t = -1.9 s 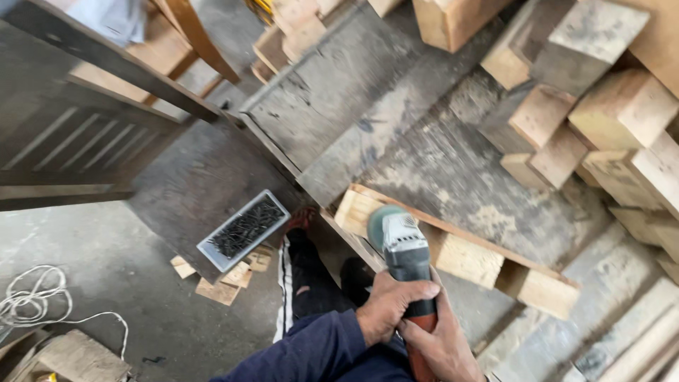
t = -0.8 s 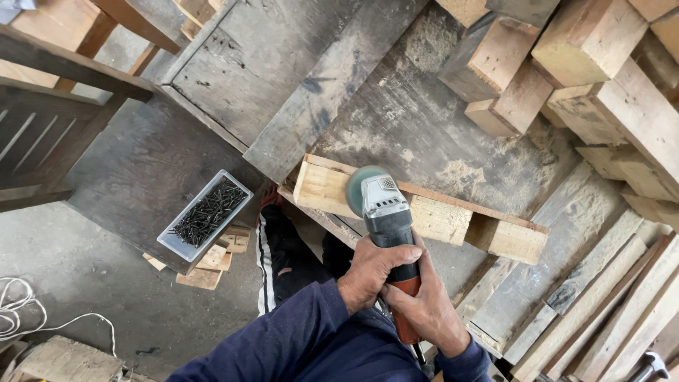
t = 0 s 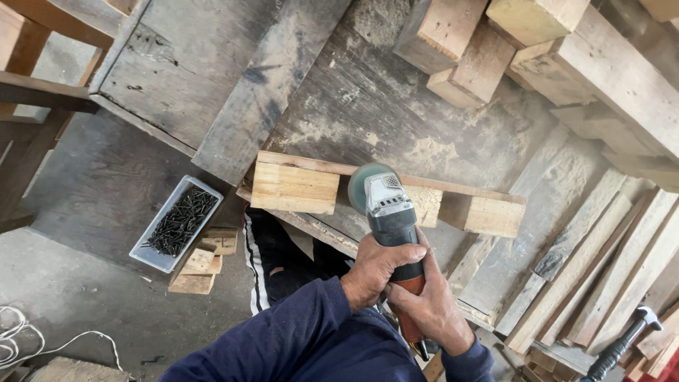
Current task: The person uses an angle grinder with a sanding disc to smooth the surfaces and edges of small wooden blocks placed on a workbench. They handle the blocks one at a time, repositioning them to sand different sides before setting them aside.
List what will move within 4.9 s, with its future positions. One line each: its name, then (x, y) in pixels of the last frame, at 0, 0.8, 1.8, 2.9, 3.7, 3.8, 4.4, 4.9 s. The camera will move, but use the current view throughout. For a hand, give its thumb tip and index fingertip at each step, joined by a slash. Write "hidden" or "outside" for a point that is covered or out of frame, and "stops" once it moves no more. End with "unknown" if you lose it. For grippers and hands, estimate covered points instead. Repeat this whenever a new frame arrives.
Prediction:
angle grinder with green sanding disc: (395, 232) (365, 229) (457, 241) (293, 232) (283, 245) (279, 257) (295, 262) (285, 262)
left hand: (418, 250)/(417, 240) (389, 244)/(389, 234) (479, 262)/(473, 253) (317, 252)/(320, 241) (304, 261)/(310, 248) (302, 265)/(308, 250) (316, 278)/(318, 262) (310, 275)/(311, 260)
right hand: (389, 284)/(418, 226) (369, 285)/(390, 214) (441, 288)/(471, 243) (295, 297)/(326, 223) (280, 307)/(314, 230) (274, 312)/(306, 234) (293, 318)/(323, 245) (290, 323)/(312, 244)

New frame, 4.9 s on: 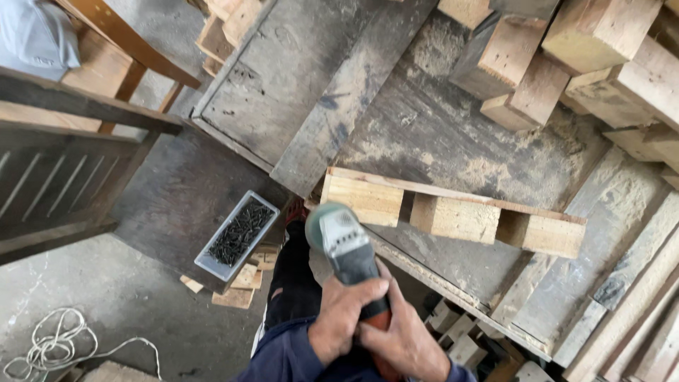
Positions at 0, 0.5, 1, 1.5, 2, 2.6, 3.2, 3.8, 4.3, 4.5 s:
angle grinder with green sanding disc: (355, 270) (354, 260) (354, 272) (383, 283) (418, 287) (367, 255) (403, 266) (422, 274) (393, 264) (373, 276)
left hand: (381, 282)/(379, 270) (381, 278)/(378, 270) (380, 283)/(378, 273) (407, 299)/(404, 286) (444, 305)/(440, 291) (392, 269)/(390, 260) (427, 281)/(425, 268) (447, 292)/(443, 281) (420, 284)/(417, 272) (400, 288)/(395, 272)
right hand: (364, 327)/(378, 255) (365, 326)/(381, 258) (363, 330)/(377, 258) (390, 339)/(404, 268) (414, 336)/(437, 276) (379, 316)/(393, 241) (405, 320)/(427, 250) (422, 325)/(446, 262) (396, 321)/(420, 254) (377, 332)/(398, 259)

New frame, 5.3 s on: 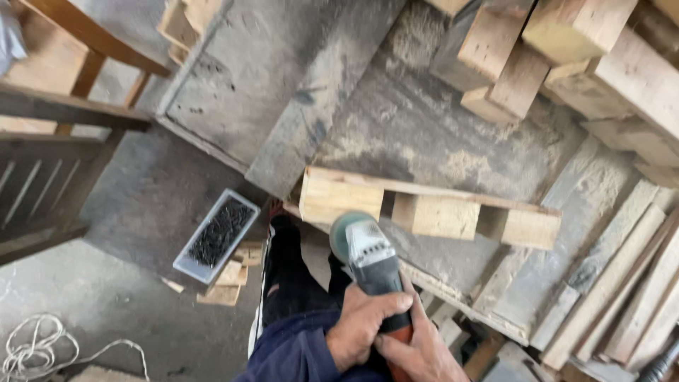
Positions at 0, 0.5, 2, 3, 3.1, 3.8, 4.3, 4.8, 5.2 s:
angle grinder with green sanding disc: (379, 280) (399, 258) (418, 246) (389, 260) (394, 261) (390, 253) (388, 265) (381, 250) (349, 265)
left hand: (402, 294)/(400, 280) (423, 281)/(422, 270) (441, 264)/(439, 254) (413, 278)/(411, 264) (418, 278)/(417, 266) (416, 276)/(414, 262) (414, 280)/(411, 264) (405, 277)/(404, 263) (377, 280)/(374, 267)
right hand: (377, 332)/(400, 273) (396, 313)/(421, 256) (414, 295)/(440, 236) (387, 314)/(412, 246) (388, 314)/(415, 247) (389, 311)/(416, 248) (385, 315)/(412, 249) (376, 311)/(401, 267) (350, 320)/(374, 251)

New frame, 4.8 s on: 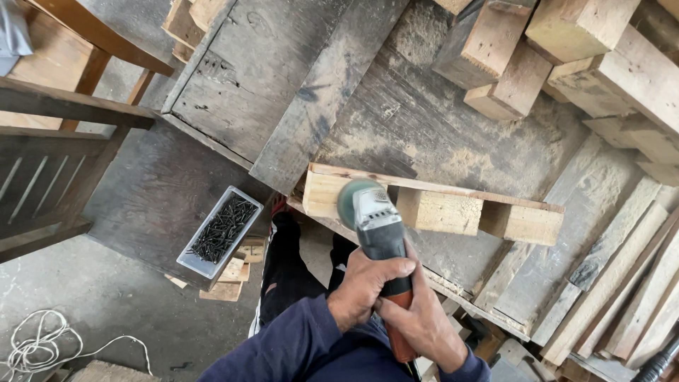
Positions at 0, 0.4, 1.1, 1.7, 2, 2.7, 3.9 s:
angle grinder with green sanding disc: (383, 245) (351, 259) (346, 270) (359, 271) (377, 269) (396, 276) (401, 268)
left hand: (407, 271)/(406, 258) (379, 274)/(376, 262) (371, 278)/(369, 266) (386, 284)/(385, 271) (403, 288)/(401, 276) (422, 294)/(421, 279) (426, 291)/(424, 279)
right hand: (379, 305)/(403, 262) (352, 314)/(376, 246) (345, 322)/(366, 241) (363, 329)/(381, 254) (378, 328)/(400, 260) (392, 328)/(411, 273) (393, 322)/(409, 283)

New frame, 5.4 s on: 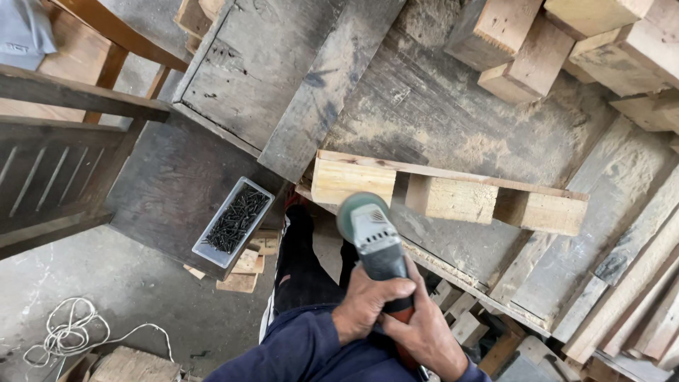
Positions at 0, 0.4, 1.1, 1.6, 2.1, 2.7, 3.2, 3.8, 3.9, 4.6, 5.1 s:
angle grinder with green sanding disc: (385, 266) (428, 272) (458, 244) (455, 259) (454, 259) (456, 267) (448, 280) (456, 281) (461, 281) (480, 284) (456, 286)
left hand: (408, 286)/(407, 271) (448, 295)/(447, 280) (485, 270)/(479, 262) (485, 281)/(479, 267) (482, 279)/(476, 269) (483, 289)/(479, 279) (476, 302)/(472, 289) (483, 302)/(477, 290) (490, 303)/(483, 291) (508, 308)/(500, 295) (485, 307)/(476, 292)
right hand: (382, 318)/(409, 250) (410, 319)/(446, 264) (454, 299)/(477, 247) (449, 311)/(474, 256) (448, 312)/(474, 255) (449, 316)/(473, 258) (439, 326)/(468, 272) (448, 324)/(475, 271) (451, 324)/(479, 274) (461, 322)/(495, 277) (448, 325)/(472, 274)

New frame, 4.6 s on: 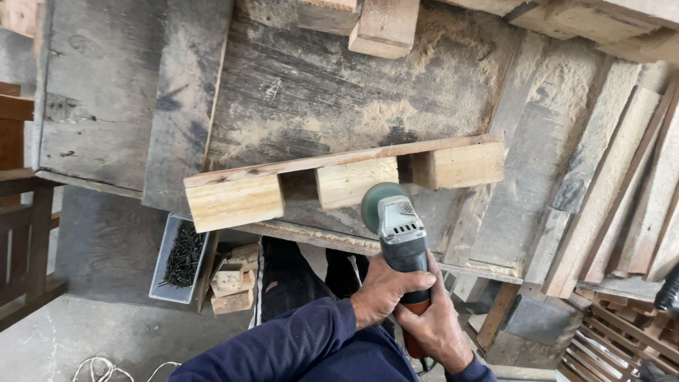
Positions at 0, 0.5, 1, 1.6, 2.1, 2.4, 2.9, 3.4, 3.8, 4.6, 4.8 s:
angle grinder with green sanding disc: (406, 259) (383, 267) (430, 235) (397, 212) (444, 202) (461, 198) (489, 193) (459, 192) (422, 220) (413, 227) (409, 218)
left hand: (429, 279)/(426, 265) (408, 284)/(403, 268) (460, 251)/(454, 241) (425, 223)/(419, 203) (473, 216)/(470, 207) (494, 207)/(487, 201) (523, 203)/(513, 195) (493, 200)/(485, 195) (454, 229)/(449, 221) (444, 236)/(439, 227) (440, 234)/(436, 229)
right hand: (394, 304)/(427, 244) (380, 310)/(403, 249) (439, 290)/(451, 222) (410, 268)/(422, 191) (451, 250)/(470, 186) (471, 244)/(486, 181) (503, 240)/(512, 176) (477, 243)/(479, 177) (439, 274)/(444, 206) (419, 279)/(430, 213) (419, 277)/(429, 212)

